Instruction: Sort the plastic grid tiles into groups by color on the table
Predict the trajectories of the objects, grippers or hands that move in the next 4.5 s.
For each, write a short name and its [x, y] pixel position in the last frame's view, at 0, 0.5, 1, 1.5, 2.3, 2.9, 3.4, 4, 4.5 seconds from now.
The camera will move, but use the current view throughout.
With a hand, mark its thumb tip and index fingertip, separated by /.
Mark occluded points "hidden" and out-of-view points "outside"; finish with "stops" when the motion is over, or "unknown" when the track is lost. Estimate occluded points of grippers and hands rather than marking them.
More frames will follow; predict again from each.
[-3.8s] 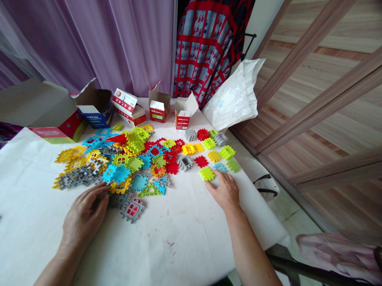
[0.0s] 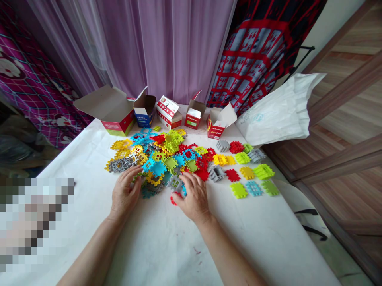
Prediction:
gray square window tile: [175, 184] [189, 185] [198, 187] [198, 188] [218, 172] [218, 172] [217, 172] [219, 171] [221, 173]
right hand: [176, 191]/[179, 178] [193, 191]/[187, 177] [198, 194]/[199, 183] [198, 193]/[204, 181] [219, 178]/[226, 164] [217, 179]/[225, 163] [214, 180]/[224, 164] [216, 178]/[227, 166] [217, 178]/[229, 167]

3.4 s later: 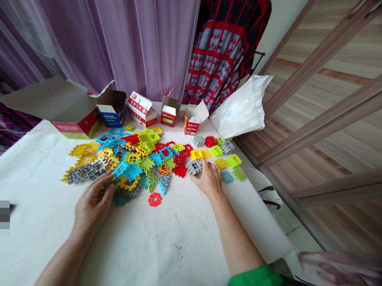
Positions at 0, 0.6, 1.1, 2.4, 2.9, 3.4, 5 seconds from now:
right hand: [193, 175]/[200, 159] [194, 173]/[203, 160] [195, 173]/[205, 161] [199, 171]/[203, 163] [197, 171]/[201, 164] [198, 170]/[202, 164] [201, 168]/[206, 163]

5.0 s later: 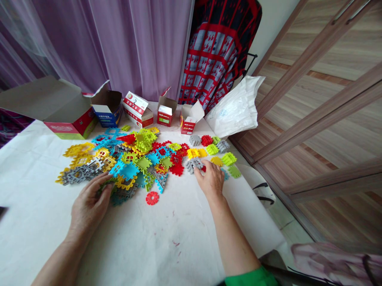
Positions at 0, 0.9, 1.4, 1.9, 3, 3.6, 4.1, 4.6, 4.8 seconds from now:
gray square window tile: [195, 164] [186, 186] stops
gray open-frame square tile: hidden [224, 144] [224, 142] [211, 159] [196, 165] [195, 165] stops
right hand: [197, 167]/[202, 162] [225, 149]/[227, 144] [223, 146]/[226, 142] [209, 162]/[214, 157] [194, 170]/[198, 165] [191, 169]/[199, 160] [192, 171]/[199, 161] [196, 172]/[201, 164] [202, 178]/[202, 174]

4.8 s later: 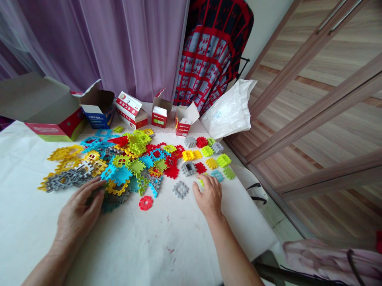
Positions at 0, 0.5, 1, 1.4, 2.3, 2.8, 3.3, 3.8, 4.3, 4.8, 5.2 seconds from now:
right hand: [197, 180]/[197, 176] [190, 174]/[196, 168] [190, 174]/[190, 168] [193, 175]/[192, 167] [187, 178]/[182, 169] [185, 177]/[182, 170] [198, 171]/[198, 159] [201, 173]/[197, 161] [200, 173]/[197, 160] [197, 176]/[194, 160] [194, 175]/[183, 160]

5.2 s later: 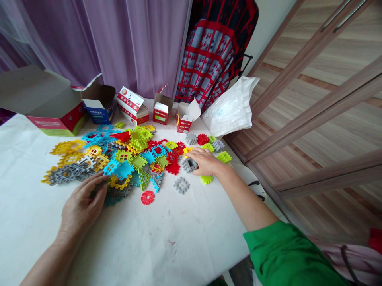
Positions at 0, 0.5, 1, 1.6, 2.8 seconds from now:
right hand: [195, 171]/[185, 156] [193, 170]/[181, 157] [192, 170]/[181, 157] [200, 160]/[195, 148] [183, 165]/[195, 150]

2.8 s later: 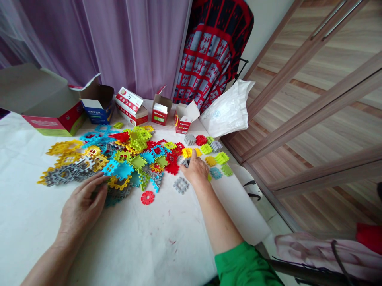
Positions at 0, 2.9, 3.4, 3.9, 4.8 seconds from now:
right hand: [182, 165]/[194, 150] [217, 145]/[226, 137] [223, 145]/[226, 140] [187, 186]/[180, 185] [178, 189]/[172, 186]

